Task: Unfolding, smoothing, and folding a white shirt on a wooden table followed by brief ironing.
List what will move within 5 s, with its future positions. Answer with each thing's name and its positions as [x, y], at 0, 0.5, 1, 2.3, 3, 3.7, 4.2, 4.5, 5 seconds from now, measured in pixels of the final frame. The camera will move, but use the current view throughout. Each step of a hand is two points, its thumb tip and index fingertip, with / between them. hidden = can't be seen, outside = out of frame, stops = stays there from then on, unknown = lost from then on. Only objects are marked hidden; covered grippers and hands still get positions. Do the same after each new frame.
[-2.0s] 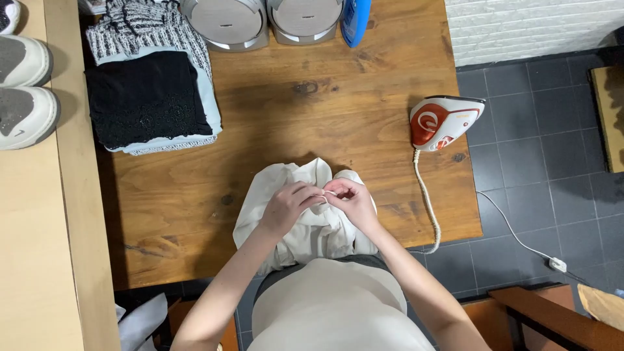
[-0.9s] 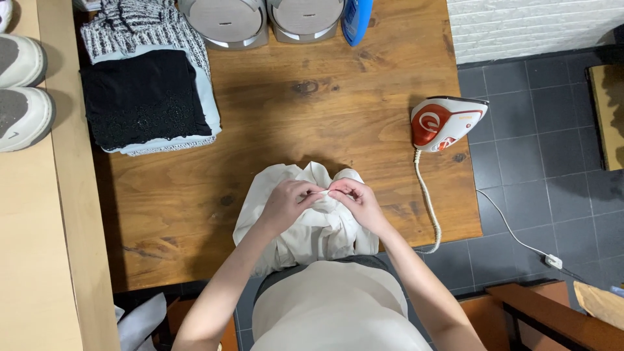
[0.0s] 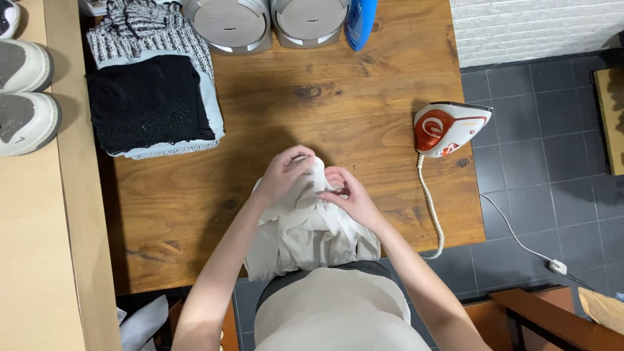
white shirt: [310, 222] [307, 219] [303, 227] [301, 234] [300, 231] stops
left hand: [315, 161]/[316, 158] [309, 180]/[306, 178] [311, 195]/[307, 186] [314, 208]/[315, 203] [313, 210]/[310, 204] [305, 204]/[305, 199] [312, 210]/[308, 200] [311, 211]/[309, 205] [303, 200]/[303, 195]
right hand: [320, 196]/[323, 172] [323, 184]/[320, 174] [325, 189]/[321, 186] [319, 210]/[311, 212] [317, 210]/[312, 198] [317, 212]/[313, 208] [313, 215]/[317, 204] [316, 213]/[310, 202] [312, 211]/[311, 201]

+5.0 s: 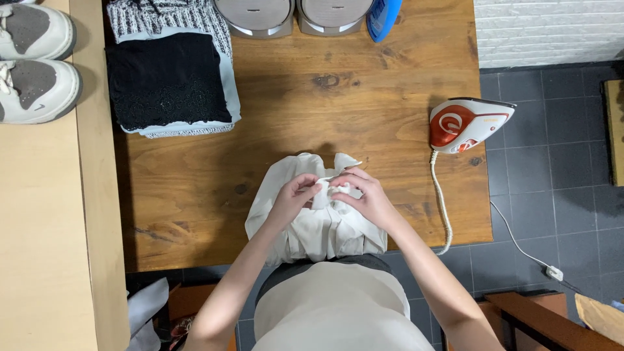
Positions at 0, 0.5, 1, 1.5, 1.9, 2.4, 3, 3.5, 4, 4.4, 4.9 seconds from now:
left hand: [321, 186]/[320, 181] [326, 188]/[328, 184] [326, 193]/[328, 190] [319, 189]/[317, 181] [324, 188]/[322, 186] [321, 187]/[321, 183] [333, 196]/[322, 183] [328, 190]/[317, 178] [330, 188]/[324, 179] [327, 186]/[329, 183] [321, 192]/[327, 186]

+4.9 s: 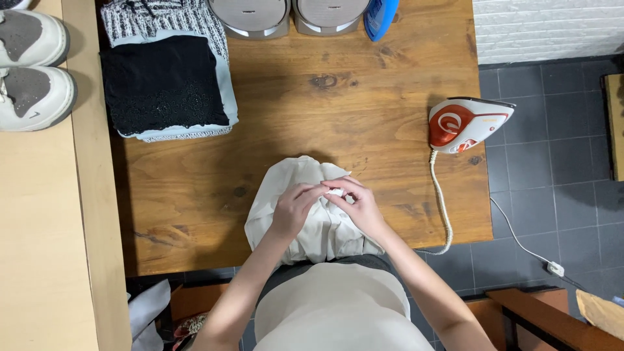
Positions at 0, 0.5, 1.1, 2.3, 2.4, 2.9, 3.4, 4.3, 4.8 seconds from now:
white shirt: [314, 215] [317, 216] [342, 215] [300, 183] [296, 183] [320, 167] [318, 169] [333, 167] [334, 169]
left hand: [319, 195]/[326, 189] [321, 192]/[318, 184] [345, 228]/[332, 216] [340, 181]/[344, 169] [338, 178]/[342, 171] [365, 169]/[355, 163] [354, 158]/[354, 157] [368, 178]/[367, 174] [363, 181]/[362, 175]
right hand: [325, 195]/[323, 183] [334, 182]/[333, 176] [385, 147]/[384, 148] [379, 185]/[397, 184] [376, 183]/[383, 182] [389, 144]/[408, 134] [352, 169]/[359, 165] [368, 188]/[371, 184] [365, 182]/[370, 177]

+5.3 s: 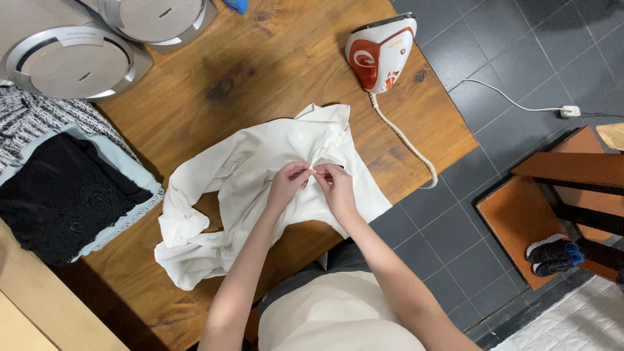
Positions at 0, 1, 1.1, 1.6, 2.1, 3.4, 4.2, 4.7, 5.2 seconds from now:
white shirt: [274, 181] [267, 181] [267, 181] [265, 183] [265, 182] [265, 188] [261, 195] stops
left hand: [311, 173]/[308, 167] [308, 166]/[307, 165] [308, 168]/[308, 167] [306, 170]/[306, 167] [312, 169]/[310, 172] [299, 186]/[297, 174] [284, 198]/[285, 192] [294, 202]/[294, 197] [292, 204]/[293, 197]
right hand: [313, 175]/[314, 171] [310, 170]/[311, 168] [310, 170]/[310, 166] [310, 167]/[308, 163] [307, 163]/[308, 161] [298, 196]/[297, 187] [311, 199]/[311, 194] [298, 205]/[298, 199] [294, 203]/[296, 201]

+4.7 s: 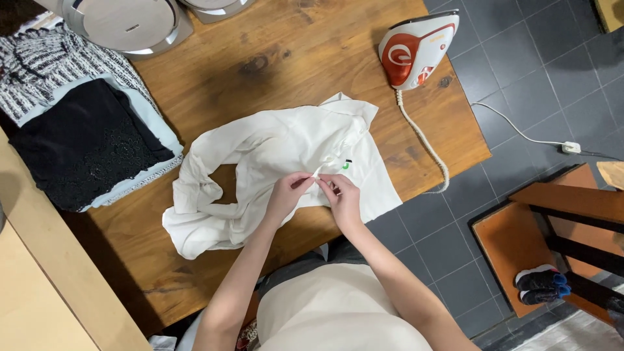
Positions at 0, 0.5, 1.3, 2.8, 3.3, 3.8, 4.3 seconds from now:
left hand: [315, 179]/[314, 176] [312, 182]/[313, 176] [311, 178]/[312, 178] [270, 171]/[268, 160] [294, 173]/[295, 173] [280, 171]/[272, 164] [277, 169]/[279, 165]
right hand: [319, 183]/[319, 177] [315, 180]/[317, 178] [317, 177]/[316, 176] [308, 172]/[304, 164] [337, 143]/[333, 142] [313, 179]/[310, 174] [295, 191]/[300, 183]

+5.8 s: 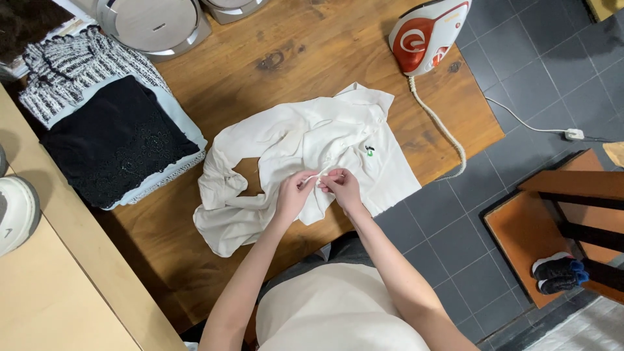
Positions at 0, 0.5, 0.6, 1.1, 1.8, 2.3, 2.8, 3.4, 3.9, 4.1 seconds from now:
left hand: [317, 179]/[318, 173] [317, 179]/[320, 176] [317, 180]/[320, 176] [320, 179]/[319, 177] [313, 173]/[318, 171] [312, 165]/[314, 167] [312, 164]/[312, 162] [305, 165]/[301, 162] [312, 207]/[308, 204] [314, 202]/[314, 200]
right hand: [321, 178]/[329, 175] [323, 178]/[330, 176] [322, 178]/[330, 176] [321, 177]/[329, 173] [316, 164]/[315, 163] [312, 165]/[311, 161] [315, 150]/[318, 150] [307, 197]/[316, 192] [338, 210]/[335, 202] [309, 231]/[309, 218]

